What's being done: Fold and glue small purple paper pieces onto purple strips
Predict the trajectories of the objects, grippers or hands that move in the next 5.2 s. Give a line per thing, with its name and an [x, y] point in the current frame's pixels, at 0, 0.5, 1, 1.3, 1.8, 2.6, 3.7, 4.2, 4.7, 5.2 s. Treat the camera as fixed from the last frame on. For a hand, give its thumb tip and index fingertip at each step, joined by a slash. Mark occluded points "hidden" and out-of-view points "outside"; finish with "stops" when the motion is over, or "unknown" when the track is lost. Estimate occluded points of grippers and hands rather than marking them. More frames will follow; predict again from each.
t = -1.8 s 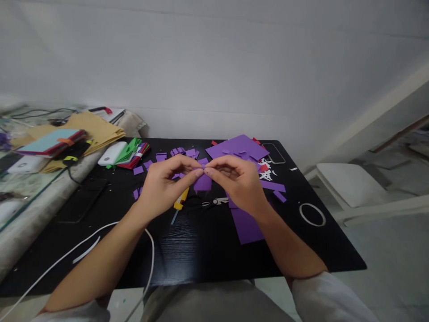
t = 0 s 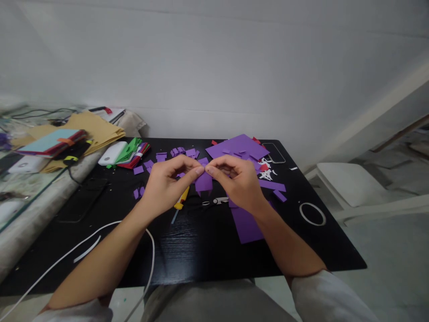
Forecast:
folded purple paper strip assembly: [204, 181] [200, 170] [204, 168] [207, 164] [205, 161] [202, 155] [211, 207] [214, 214] stops
left hand: [203, 169]/[201, 171] [193, 158]/[192, 165] [191, 160]/[185, 155] [200, 170]/[200, 158] [200, 169]/[202, 163] [206, 167]/[188, 157] [208, 206]/[207, 200] [212, 208]/[210, 206] [212, 208]/[211, 208] [206, 209]/[210, 209]
right hand: [205, 168]/[206, 170] [208, 168]/[206, 154] [208, 167]/[213, 164] [216, 161]/[209, 158] [210, 167]/[207, 162] [206, 163]/[214, 158] [215, 205]/[211, 200] [213, 208]/[214, 207] [214, 210]/[214, 208] [218, 206]/[214, 203]

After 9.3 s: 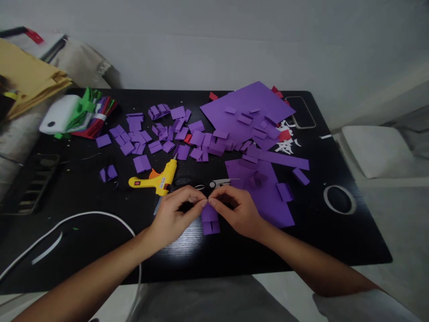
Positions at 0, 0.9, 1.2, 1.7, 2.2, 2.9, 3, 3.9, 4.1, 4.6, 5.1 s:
folded purple paper strip assembly: [210, 216] [211, 212] [210, 211] [211, 210] [211, 209] [209, 211] [209, 212] [212, 205] [209, 203] [205, 202] [209, 204]
left hand: [205, 201]/[205, 203] [202, 198]/[202, 200] [201, 198]/[202, 199] [202, 197]/[203, 196] [202, 196]/[205, 195] [201, 196]/[203, 196] [201, 197]/[203, 196] [200, 197]/[205, 193] [199, 194]/[199, 198] [198, 192]/[198, 197] [202, 195]/[200, 201]
right hand: [209, 201]/[208, 202] [211, 196]/[212, 196] [212, 196]/[212, 195] [213, 194]/[214, 195] [212, 194]/[213, 194] [210, 195]/[212, 196] [211, 195]/[211, 196] [217, 189]/[214, 190] [213, 197]/[212, 191] [211, 204]/[211, 191] [215, 207]/[211, 195]

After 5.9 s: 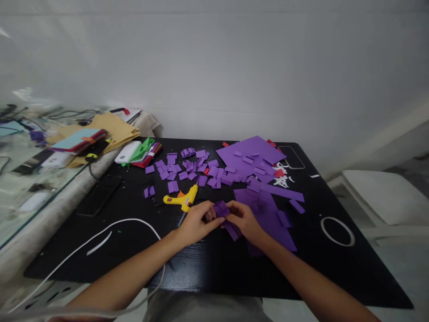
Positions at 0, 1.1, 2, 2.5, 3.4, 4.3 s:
folded purple paper strip assembly: [225, 216] [230, 127] [232, 139] [234, 138] [237, 137] [247, 173]
left hand: [225, 218]/[215, 219] [341, 211]/[326, 196] [383, 257]/[353, 234] [375, 261]/[353, 242] outside [204, 213]/[205, 209]
right hand: [221, 216]/[222, 212] [230, 129]/[234, 128] [235, 141]/[235, 141] [236, 140]/[236, 139] [239, 140]/[238, 139] [246, 182]/[253, 174]

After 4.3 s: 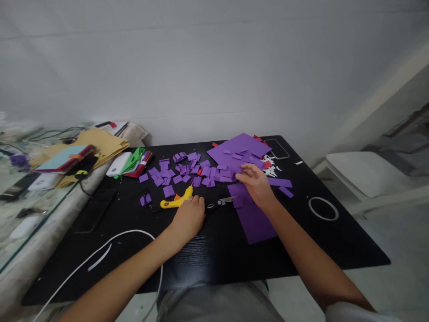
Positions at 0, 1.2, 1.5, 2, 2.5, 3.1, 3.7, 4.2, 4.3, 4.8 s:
folded purple paper strip assembly: [237, 167] [230, 182] [228, 185] [231, 182] [230, 182] [228, 186] stops
black-handled scissors: [215, 204] [199, 188] [204, 196] [207, 199] [209, 202] [211, 204] stops
left hand: [201, 212]/[202, 208] [204, 211]/[199, 210] [207, 216]/[197, 214] [202, 216]/[192, 220] [201, 219]/[194, 221] [201, 219]/[197, 219] [202, 219]/[199, 217] [206, 219]/[201, 218] stops
right hand: [236, 176]/[242, 168] [228, 185]/[229, 180] [228, 187]/[230, 183] [232, 183]/[237, 181] [231, 185]/[238, 181] [229, 188]/[234, 183] stops

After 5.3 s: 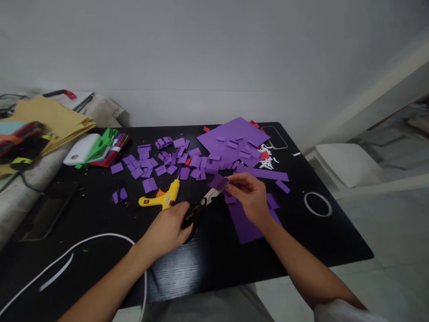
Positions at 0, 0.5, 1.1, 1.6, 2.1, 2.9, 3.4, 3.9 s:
folded purple paper strip assembly: [219, 183] [218, 183] [218, 182] [218, 182] [221, 187] [202, 202] [200, 209] [212, 189]
black-handled scissors: [201, 203] [201, 202] [201, 202] [201, 201] [194, 200] [165, 186] [185, 204] hidden
left hand: [191, 219]/[187, 222] [190, 218]/[186, 221] [190, 218]/[186, 220] [192, 217]/[186, 221] [199, 216]/[183, 229] [195, 208]/[182, 202] [196, 214]/[185, 210] unknown
right hand: [224, 185]/[228, 180] [223, 185]/[227, 179] [223, 186]/[227, 179] [222, 185]/[226, 178] [221, 184]/[223, 174] [212, 204]/[211, 187] [200, 214]/[200, 204] [214, 192]/[216, 186]

